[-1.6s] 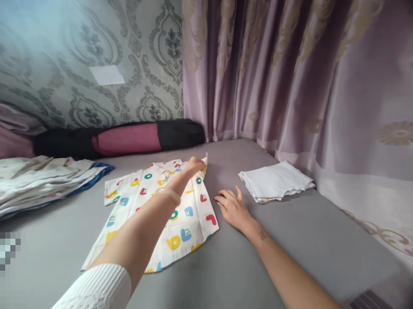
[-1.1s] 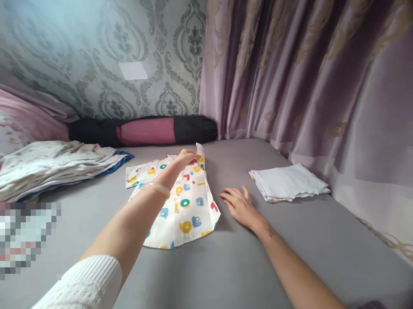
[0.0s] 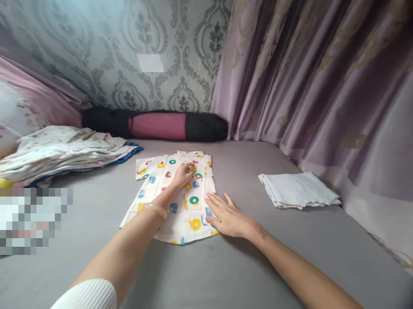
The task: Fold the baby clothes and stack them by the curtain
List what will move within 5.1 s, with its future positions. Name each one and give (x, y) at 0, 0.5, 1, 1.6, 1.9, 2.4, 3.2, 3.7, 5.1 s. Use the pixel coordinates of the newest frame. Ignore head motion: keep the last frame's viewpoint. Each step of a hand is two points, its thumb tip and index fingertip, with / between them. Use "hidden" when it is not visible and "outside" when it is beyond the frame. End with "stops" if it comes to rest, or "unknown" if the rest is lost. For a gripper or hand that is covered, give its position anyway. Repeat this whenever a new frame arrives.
left hand: (194, 170)/(195, 166) (194, 170)/(195, 164) (195, 172)/(194, 163) (194, 174)/(198, 165) (196, 175)/(200, 168) (190, 169)/(194, 165) (177, 181)/(176, 172) (159, 200)/(153, 189) (163, 200)/(162, 188)
right hand: (207, 216)/(203, 199) (198, 178)/(202, 169) (203, 162)/(204, 156) (208, 158)/(206, 154) (210, 155)/(207, 153) (199, 157)/(202, 152) (195, 161)/(200, 156) (194, 162)/(201, 156) (186, 158)/(190, 153)

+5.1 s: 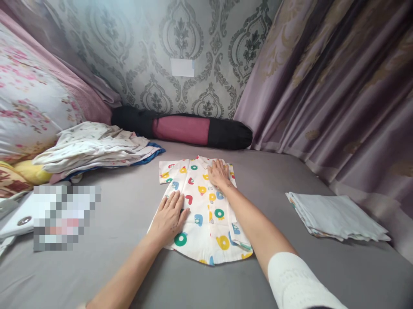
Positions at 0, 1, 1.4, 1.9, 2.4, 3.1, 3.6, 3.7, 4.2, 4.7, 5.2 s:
white baby shirt with colorful letters: (199, 203) (199, 203) (199, 203) (199, 203) (199, 203) (198, 204) (199, 203) (199, 203) (204, 207) (210, 204) (210, 205)
right hand: (209, 167)/(212, 161) (190, 165)/(195, 160) (192, 164)/(195, 159) (215, 171)/(219, 165) (216, 183)/(218, 175) (173, 176)/(171, 174) (161, 180)/(160, 175) (164, 177)/(162, 174) (189, 164)/(188, 157) (206, 179)/(206, 177) (193, 175)/(192, 170)

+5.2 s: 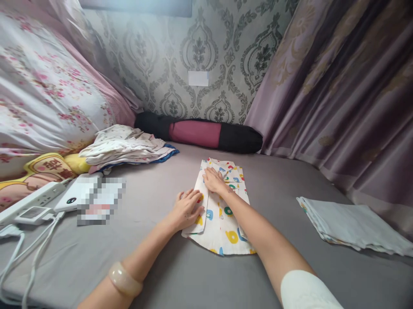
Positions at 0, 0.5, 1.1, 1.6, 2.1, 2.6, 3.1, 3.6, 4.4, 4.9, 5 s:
left hand: (202, 206)/(204, 198) (208, 212)/(209, 197) (188, 195)/(190, 188) (182, 191)/(184, 186) (182, 191)/(185, 186) (184, 192)/(185, 187) (184, 192)/(187, 187) (189, 193)/(192, 189) (197, 201)/(198, 192) (202, 210)/(203, 196) (201, 210)/(203, 196)
right hand: (205, 175)/(204, 170) (200, 169)/(201, 164) (215, 165)/(213, 161) (223, 171)/(223, 170) (211, 171)/(210, 165) (200, 170)/(202, 165) (196, 170)/(202, 164) (214, 163)/(216, 160) (219, 169)/(222, 164) (202, 167)/(206, 162) (202, 167)/(205, 162)

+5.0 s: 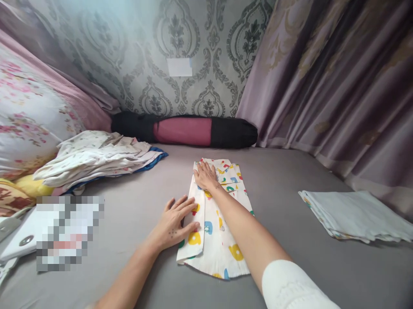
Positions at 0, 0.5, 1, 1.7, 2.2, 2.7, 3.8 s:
white baby shirt with colorful letters: (216, 212) (216, 212) (216, 212) (221, 214) (224, 216) (223, 214) (221, 201)
left hand: (198, 225)/(199, 206) (200, 229)/(198, 207) (200, 237)/(198, 206) (197, 240)/(188, 214) (191, 237)/(191, 228) (186, 246)/(193, 241) (192, 222)/(183, 229)
right hand: (195, 171)/(198, 164) (208, 176)/(208, 168) (213, 185)/(212, 173) (259, 230)/(255, 215) (269, 260)/(252, 240) (265, 247)/(252, 241) (257, 227)/(264, 237)

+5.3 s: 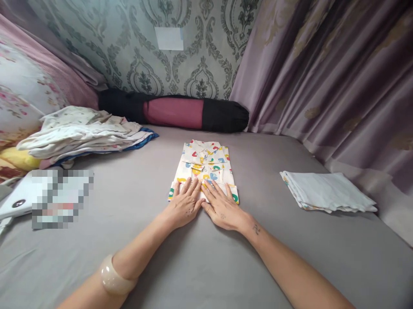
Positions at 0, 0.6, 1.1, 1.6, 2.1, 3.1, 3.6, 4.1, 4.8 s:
white baby shirt with colorful letters: (205, 173) (205, 172) (205, 172) (205, 173) (205, 173) (204, 172) (205, 168) (207, 174) (204, 199)
left hand: (202, 199)/(202, 183) (201, 196)/(202, 182) (196, 193)/(197, 178) (192, 191)/(191, 176) (188, 187)/(186, 174) (203, 198)/(201, 200) (179, 188)/(188, 184) (177, 193)/(182, 191) (177, 190)/(180, 189)
right hand: (202, 204)/(200, 185) (209, 199)/(203, 185) (216, 195)/(210, 180) (220, 191)/(217, 177) (223, 189)/(224, 176) (211, 199)/(204, 190) (229, 190)/(219, 184) (246, 196)/(238, 200) unknown

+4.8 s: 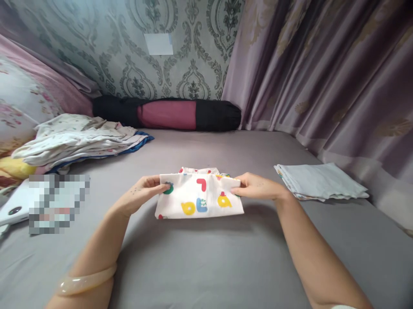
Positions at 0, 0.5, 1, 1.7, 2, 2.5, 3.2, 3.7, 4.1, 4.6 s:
left hand: (171, 187)/(175, 187) (175, 174)/(173, 181) (176, 174)/(174, 171) (189, 175)/(187, 171) (201, 182)/(199, 171) (201, 184)/(201, 173) (196, 184)/(195, 174) (182, 179)/(185, 170) (183, 179)/(187, 169) (194, 185)/(194, 175)

